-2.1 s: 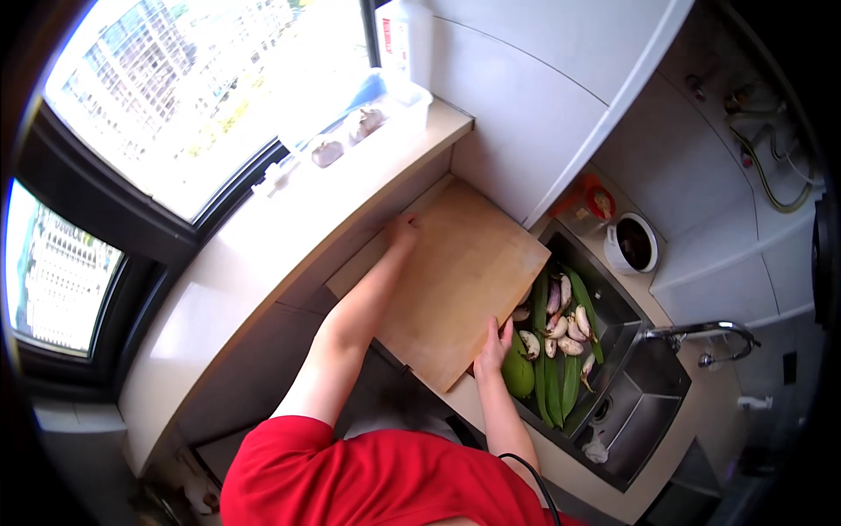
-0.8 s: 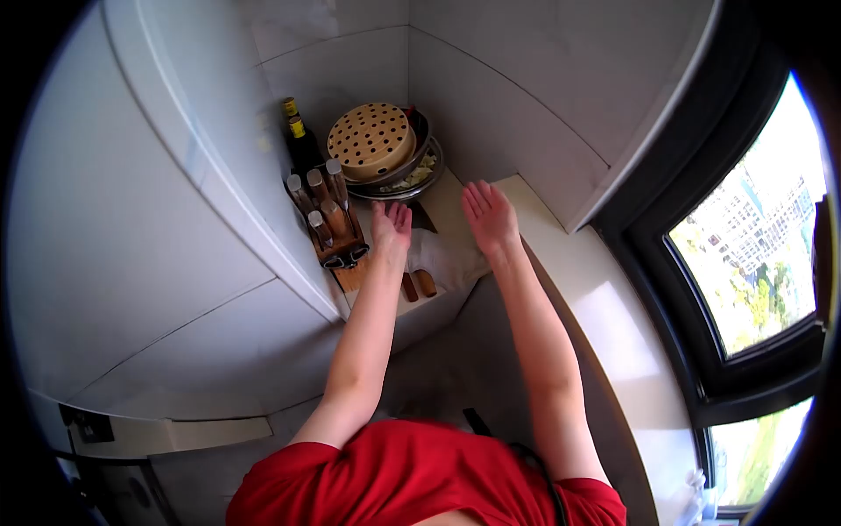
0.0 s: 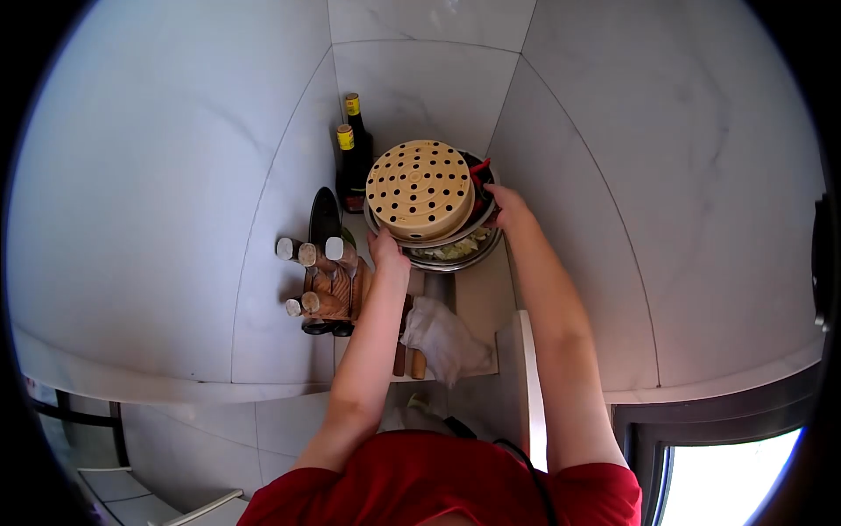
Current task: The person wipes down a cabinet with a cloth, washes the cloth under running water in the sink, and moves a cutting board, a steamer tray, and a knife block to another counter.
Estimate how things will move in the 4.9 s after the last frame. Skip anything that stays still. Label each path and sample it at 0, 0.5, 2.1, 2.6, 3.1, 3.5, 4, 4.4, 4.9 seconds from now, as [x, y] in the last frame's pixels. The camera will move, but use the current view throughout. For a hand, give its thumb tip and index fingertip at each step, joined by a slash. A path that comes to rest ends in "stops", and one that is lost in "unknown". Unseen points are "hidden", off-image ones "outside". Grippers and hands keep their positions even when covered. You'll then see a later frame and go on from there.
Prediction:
perforated beige steamer tray stacked with a bowl of chilies: [424, 192] [422, 189] [552, 301] [584, 385] [592, 433] [595, 490] stops
wooden knife block with knives and scissors: [331, 292] [331, 292] [331, 292] [331, 292] [331, 292] [331, 292] [331, 292] [331, 292] [344, 103]
left hand: [383, 224]/[371, 226] [379, 224]/[369, 214] [456, 160]/[476, 163] [542, 242]/[558, 247] [550, 264]/[564, 266] [446, 170]/[453, 176] [358, 114]/[351, 122] [360, 110]/[341, 117] [362, 105]/[338, 112]
right hand: [486, 185]/[483, 190] [486, 191]/[486, 192] [448, 229]/[464, 237] [520, 332]/[532, 341] [532, 371]/[540, 372] [471, 254]/[478, 257] [392, 92]/[388, 96] [362, 86]/[358, 89] [348, 83]/[346, 96]

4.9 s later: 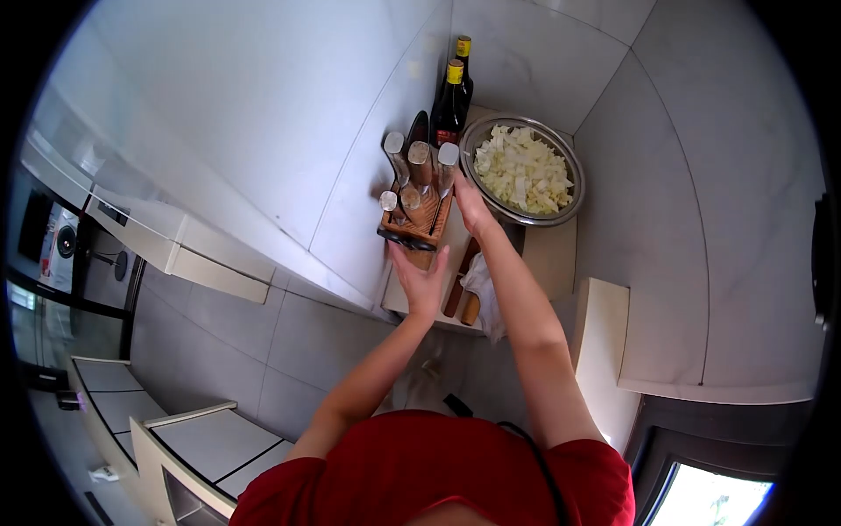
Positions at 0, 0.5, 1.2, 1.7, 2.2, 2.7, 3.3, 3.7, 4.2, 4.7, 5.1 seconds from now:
wooden knife block with knives and scissors: [418, 212] [425, 209] [437, 196] [461, 213] [403, 397] [174, 447] [133, 483] [133, 509] [135, 521] stops
left hand: [446, 250]/[392, 235] [450, 244]/[398, 224] [452, 233]/[403, 202] [463, 261]/[416, 212] [377, 446]/[330, 387] [188, 477]/[160, 450] [140, 487]/[138, 493] [138, 508]/[140, 518] [138, 518]/outside [141, 520]/outside [144, 521]/outside
right hand: [457, 161]/[447, 170] [471, 168]/[450, 172] [480, 182]/[466, 179] [518, 204]/[495, 195] [451, 423]/[451, 377] [174, 459]/[181, 435] [128, 479]/[124, 469] [131, 505]/[127, 500] [133, 516]/[131, 515] [138, 518]/[137, 518] [139, 519]/[139, 518]

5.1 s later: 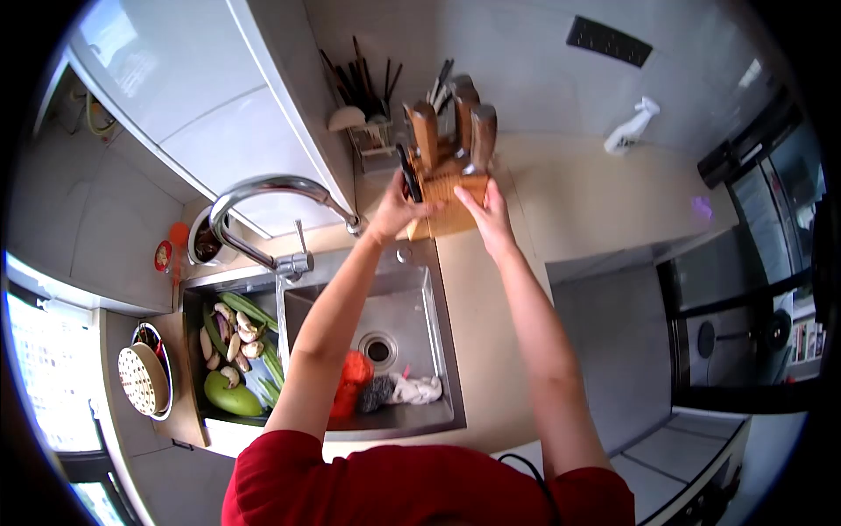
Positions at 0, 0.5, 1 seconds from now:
wooden knife block with knives and scissors: [444, 187] [437, 199] [437, 207]
left hand: [441, 208]/[423, 166] [428, 213]/[415, 178] [402, 273]/[402, 259]
right hand: [458, 190]/[466, 175] [478, 254]/[490, 232] [400, 359]/[395, 347]

